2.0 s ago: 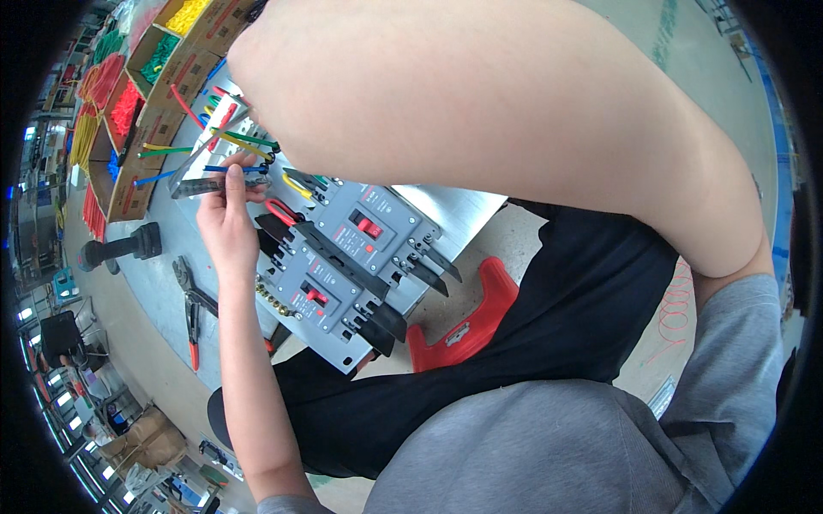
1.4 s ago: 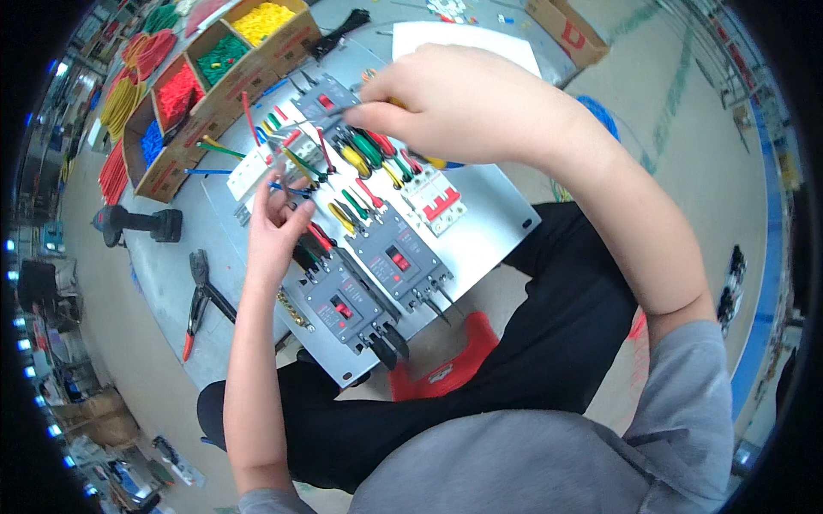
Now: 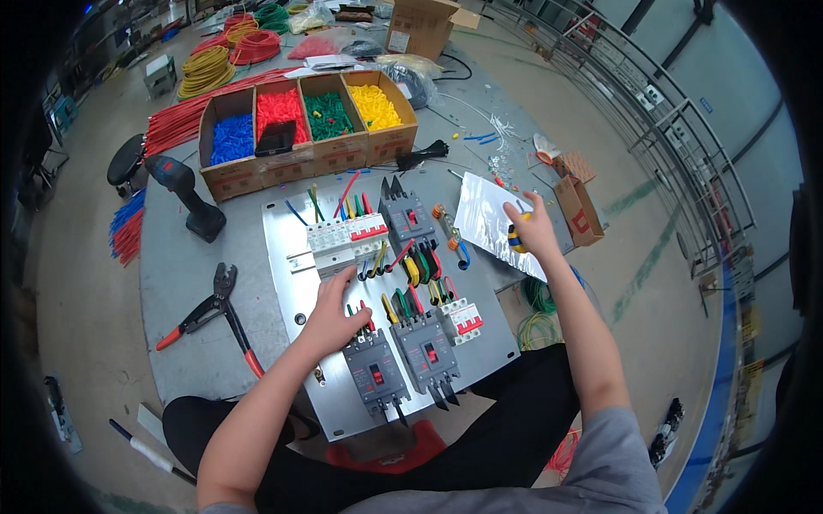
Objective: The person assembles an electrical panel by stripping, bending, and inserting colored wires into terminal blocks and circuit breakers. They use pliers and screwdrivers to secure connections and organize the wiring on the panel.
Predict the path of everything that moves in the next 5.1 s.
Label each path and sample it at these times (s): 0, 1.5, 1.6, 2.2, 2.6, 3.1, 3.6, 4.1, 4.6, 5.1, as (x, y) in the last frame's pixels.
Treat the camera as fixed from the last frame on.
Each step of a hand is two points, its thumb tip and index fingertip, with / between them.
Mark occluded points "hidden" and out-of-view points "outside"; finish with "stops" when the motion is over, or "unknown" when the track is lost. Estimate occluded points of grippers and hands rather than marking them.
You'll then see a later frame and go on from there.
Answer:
yellow and blue tape measure: (518, 238) (482, 215) stops
blue wire: (363, 270) (374, 294) (375, 295) (376, 302) (378, 296) (373, 292) (375, 296) (374, 292) (372, 284) (374, 277)
left hand: (368, 312)/(353, 271) (366, 302)/(370, 285) (366, 303)/(370, 286) (364, 295)/(371, 291) (360, 298)/(373, 288) (360, 297)/(371, 287) (361, 300)/(370, 287) (367, 312)/(373, 289) stops
right hand: (506, 204)/(524, 192) (391, 324)/(394, 316) (390, 326)/(394, 317) (393, 308)/(381, 297) (395, 318)/(379, 304) (401, 331)/(385, 319) (396, 333)/(388, 323) (384, 308)/(386, 296) (368, 273)/(393, 275) (367, 269)/(387, 284)

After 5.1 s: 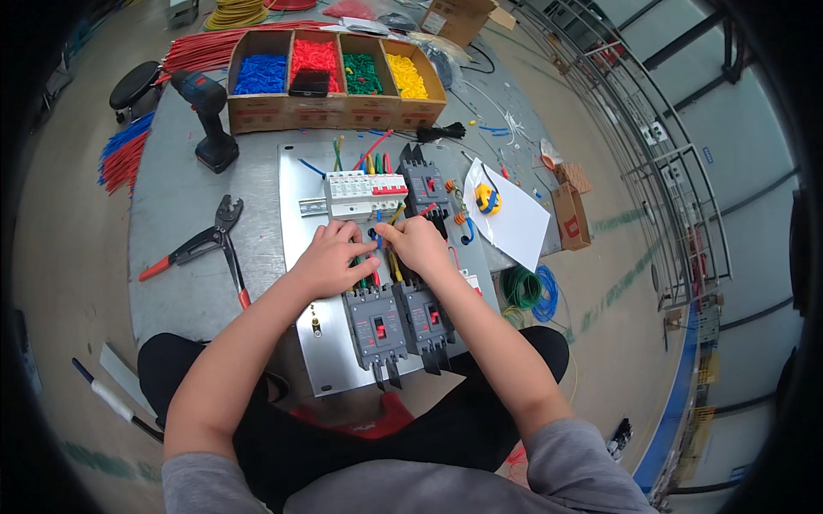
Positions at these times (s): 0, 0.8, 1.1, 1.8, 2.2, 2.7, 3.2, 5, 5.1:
blue wire: (378, 238) (374, 241) (372, 237) (373, 238) (368, 239) (367, 246) (363, 241) (375, 230) (374, 220)
left hand: (374, 266)/(372, 249) (372, 267)/(369, 252) (367, 263)/(368, 250) (364, 261)/(367, 250) (358, 244)/(363, 244) (368, 248)/(364, 250) (370, 247)/(363, 251) (367, 248)/(360, 247) (365, 242)/(360, 241)
right hand: (376, 228)/(391, 246) (369, 232)/(388, 243) (369, 229)/(389, 240) (383, 246)/(389, 249) (449, 255)/(447, 255) (440, 280)/(440, 278) (437, 288)/(437, 280) (381, 229)/(389, 233) (374, 224)/(385, 228)

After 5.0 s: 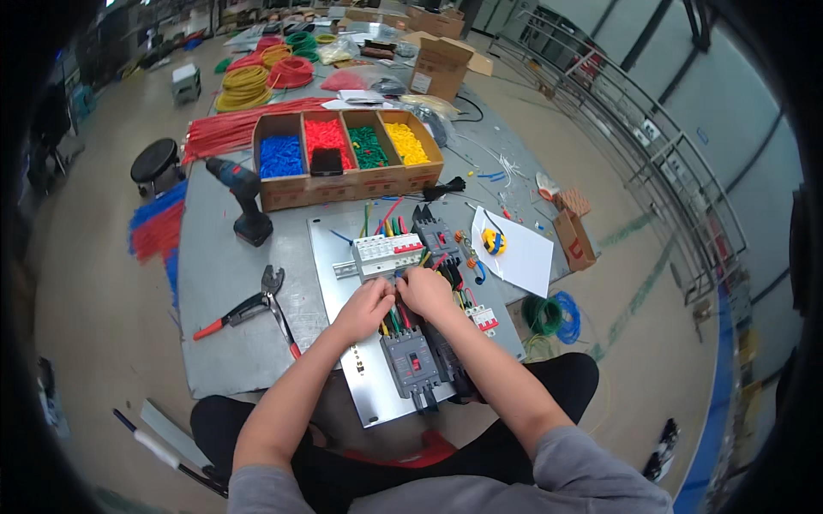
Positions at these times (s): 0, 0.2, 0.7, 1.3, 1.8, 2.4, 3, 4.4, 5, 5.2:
left hand: (391, 297)/(385, 297) (388, 292)/(384, 293) (393, 292)/(390, 290) (390, 291)/(389, 290) (389, 293)/(389, 290) (390, 294)/(395, 283) (403, 308)/(401, 288) (389, 297)/(395, 277) stops

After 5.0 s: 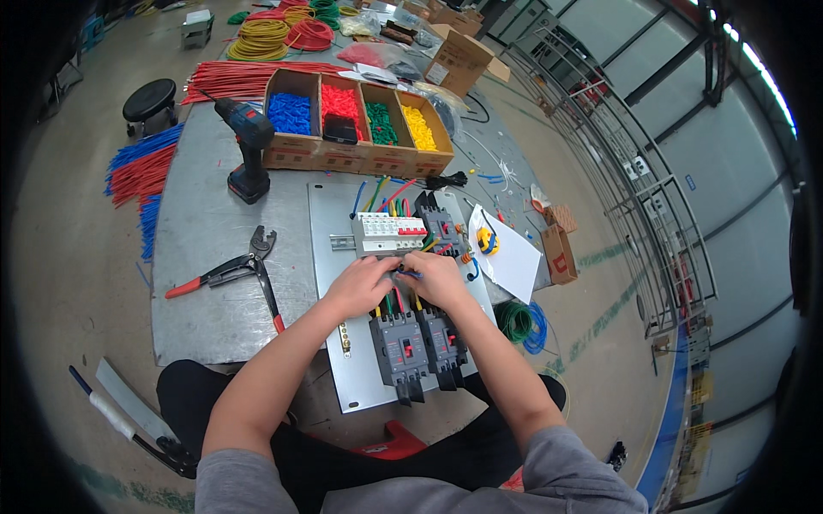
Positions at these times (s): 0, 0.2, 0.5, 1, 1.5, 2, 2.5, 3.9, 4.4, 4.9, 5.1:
yellow and blue tape measure: (489, 240) (489, 240) (489, 240) (489, 240) (489, 240) (489, 240) (489, 240) (487, 239) (496, 227) (445, 325) (442, 333)
blue wire: (408, 272) (406, 269) (401, 262) (419, 272) (408, 251) (406, 258) (393, 271) (382, 268) (390, 268) (398, 269) (398, 269)
left hand: (388, 282)/(398, 261) (387, 280)/(395, 259) (389, 280)/(393, 263) (389, 286)/(401, 265) (389, 284)/(395, 262) (383, 282)/(388, 262) (387, 284)/(394, 266) (362, 268)/(363, 266) (367, 269)/(370, 267) (417, 330)/(413, 319) (412, 344)/(402, 336)
right hand: (405, 278)/(410, 267) (407, 274)/(410, 265) (406, 269)/(412, 263) (413, 277)/(413, 267) (404, 255)/(409, 264) (406, 251)/(403, 264) (466, 263)/(460, 262) (484, 246)/(486, 226) (487, 232)/(487, 226) (439, 341)/(428, 307) (436, 349)/(427, 322)

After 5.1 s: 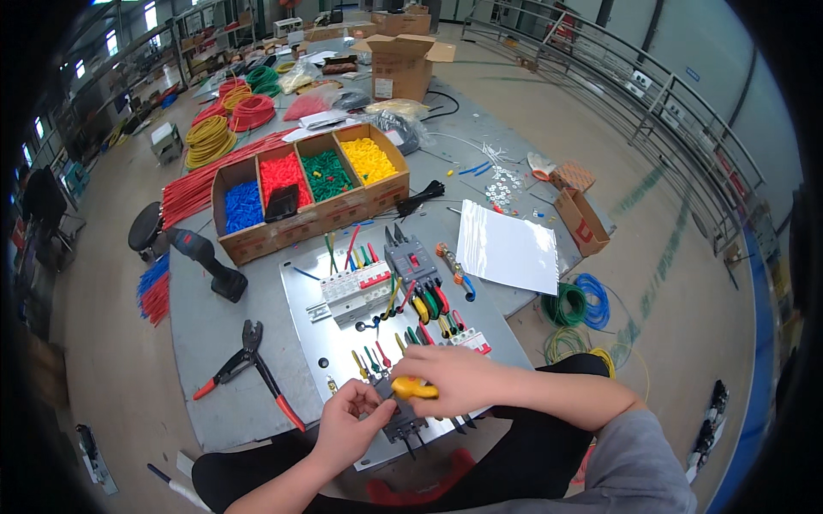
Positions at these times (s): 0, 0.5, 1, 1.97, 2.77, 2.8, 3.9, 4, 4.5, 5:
yellow and blue tape measure: (413, 388) (477, 270) (429, 254) hidden hidden hidden (463, 233) stops
blue wire: (372, 323) (372, 323) (371, 324) hidden hidden hidden (370, 311) stops
left hand: (388, 403)/(377, 397) (354, 339)/(349, 320) (377, 326)/(378, 316) (370, 300)/(376, 304) (369, 297)/(377, 296) (369, 297)/(377, 296) (360, 305)/(365, 301) stops
right hand: (414, 404)/(402, 376) (462, 281)/(470, 266) (422, 285)/(421, 277) (373, 292)/(358, 275) (378, 300)/(367, 278) (380, 299)/(369, 277) (501, 262)/(496, 262) (516, 298)/(510, 305) (537, 295)/(544, 273) (522, 271)/(536, 247)

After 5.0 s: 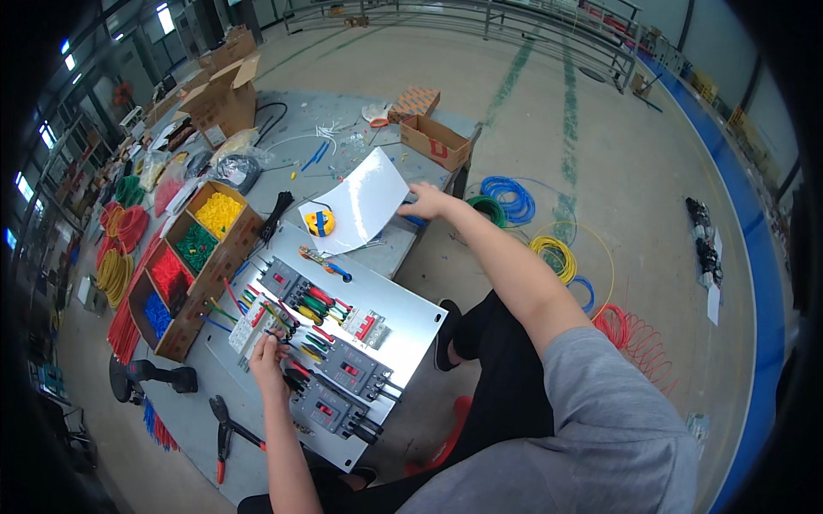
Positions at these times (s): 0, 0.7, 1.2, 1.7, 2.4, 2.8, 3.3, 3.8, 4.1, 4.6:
blue-handled cutting pliers: (411, 212) (453, 169) (297, 295) (297, 312) (294, 322) (296, 324) (289, 325) (287, 322) (289, 324) (286, 276)
left hand: (270, 336)/(275, 329) (280, 335)/(285, 328) (281, 334)/(286, 326) (283, 340)/(287, 334) (283, 343)/(287, 335) (281, 343)/(287, 337) (268, 347)/(272, 337) (266, 341)/(261, 334) (262, 340)/(261, 339) (237, 404)/(236, 406)
right hand: (398, 220)/(404, 190) (442, 181)/(452, 184) (321, 286)/(294, 270) (326, 317)/(295, 287) (322, 334)/(295, 294) (317, 322)/(298, 300) (313, 316)/(292, 297) (306, 317)/(295, 303) (310, 322)/(298, 307) (284, 290)/(301, 280)

